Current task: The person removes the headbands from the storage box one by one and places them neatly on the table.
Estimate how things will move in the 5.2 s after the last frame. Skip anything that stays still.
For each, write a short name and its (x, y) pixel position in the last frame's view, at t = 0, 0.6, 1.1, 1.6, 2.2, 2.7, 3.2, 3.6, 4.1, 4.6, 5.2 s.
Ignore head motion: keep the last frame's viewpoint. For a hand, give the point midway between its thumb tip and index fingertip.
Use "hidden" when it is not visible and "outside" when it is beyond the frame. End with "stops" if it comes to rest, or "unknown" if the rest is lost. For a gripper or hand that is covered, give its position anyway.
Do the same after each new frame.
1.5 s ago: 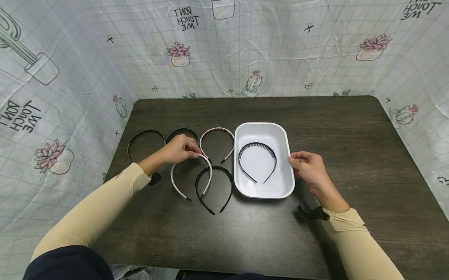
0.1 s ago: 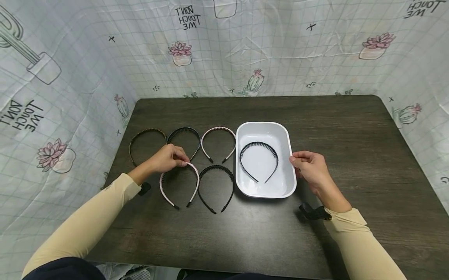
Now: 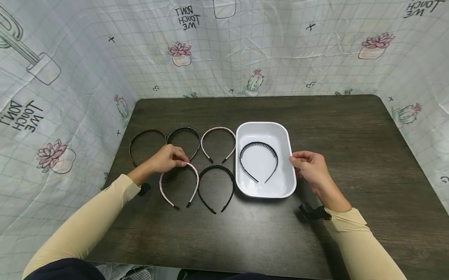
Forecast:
left hand: (196, 164) (193, 165) (194, 167) (194, 166) (195, 166) (195, 165) (196, 163) (202, 159) (213, 155) (223, 152) (234, 151)

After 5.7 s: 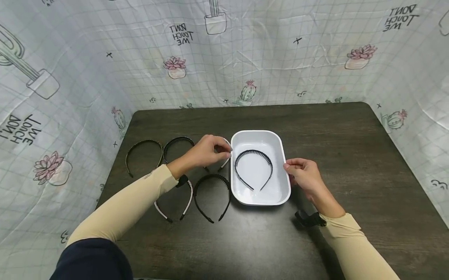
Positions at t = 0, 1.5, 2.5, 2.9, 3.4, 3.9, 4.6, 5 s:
left hand: (239, 154) (269, 147) (275, 149) (274, 150) (273, 152) (270, 154) stops

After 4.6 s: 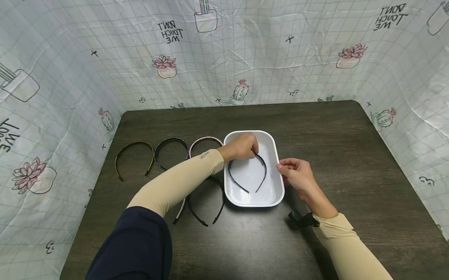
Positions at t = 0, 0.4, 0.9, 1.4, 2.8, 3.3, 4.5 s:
dark navy toothed headband: (248, 171) (249, 170) (248, 168) (249, 165) (240, 165) (227, 164) (204, 164)
left hand: (262, 154) (262, 152) (264, 149) (265, 146) (258, 143) (246, 143) (223, 144)

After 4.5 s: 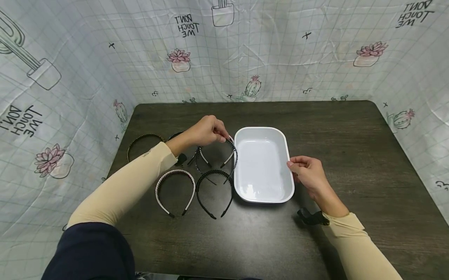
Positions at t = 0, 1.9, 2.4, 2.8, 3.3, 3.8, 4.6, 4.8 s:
dark navy toothed headband: (216, 159) (189, 165) (179, 167) (173, 169) (165, 172) (155, 172) (142, 178) (140, 180)
left hand: (235, 140) (206, 145) (195, 147) (190, 150) (181, 152) (172, 153) (161, 159) (159, 162)

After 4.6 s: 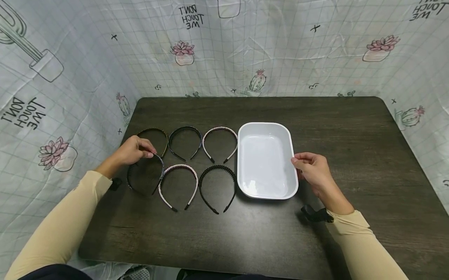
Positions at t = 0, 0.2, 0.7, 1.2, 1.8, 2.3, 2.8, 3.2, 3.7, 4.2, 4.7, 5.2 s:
dark navy toothed headband: (145, 173) (143, 175) (139, 180) (140, 183) stops
left hand: (164, 155) (162, 157) (159, 161) (160, 164) (161, 165) (161, 165) (161, 164) (161, 164) (161, 163) (160, 159) (163, 153) (170, 148)

